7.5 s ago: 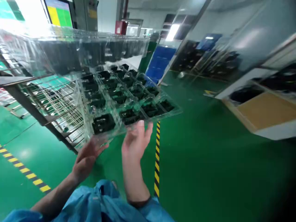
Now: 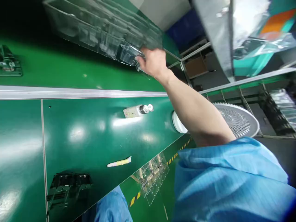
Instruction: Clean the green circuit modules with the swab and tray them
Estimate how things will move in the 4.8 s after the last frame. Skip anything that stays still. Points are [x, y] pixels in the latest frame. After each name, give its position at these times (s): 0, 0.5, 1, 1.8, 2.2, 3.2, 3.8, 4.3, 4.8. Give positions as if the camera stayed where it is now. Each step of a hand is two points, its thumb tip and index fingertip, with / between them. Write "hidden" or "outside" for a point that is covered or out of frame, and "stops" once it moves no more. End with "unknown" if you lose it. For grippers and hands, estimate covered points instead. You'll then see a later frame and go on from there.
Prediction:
empty clear plastic tray: [105, 31] [172, 126] [181, 166] [141, 175] stops
green circuit module: [60, 188] [60, 188] [60, 188] [59, 205] [58, 195] [55, 192] [55, 192] [63, 201] [67, 208]
green circuit module: [81, 186] [81, 186] [81, 186] [77, 181] [77, 179] [90, 215] [84, 175] [80, 187] [84, 192]
right hand: [136, 58]/[140, 54] [148, 127]/[153, 125] [152, 150]/[157, 139] [73, 188]/[81, 161] [74, 187]/[79, 162] outside/[92, 193] [79, 185]/[84, 163] [74, 201]/[79, 174] [79, 206]/[82, 180]

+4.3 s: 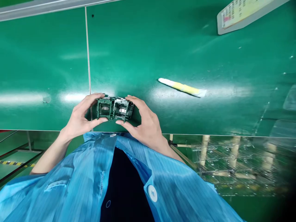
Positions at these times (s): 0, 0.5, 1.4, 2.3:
green circuit module: [105, 108] [107, 113] [113, 116] [112, 118]
green circuit module: [123, 109] [126, 114] [130, 117] [131, 119]
left hand: [108, 121]/[104, 97] [111, 126]/[105, 100] [115, 132]/[107, 101] [114, 131]/[107, 102]
right hand: [116, 119]/[123, 98] [120, 124]/[126, 101] [123, 129]/[132, 103] [124, 130]/[131, 106]

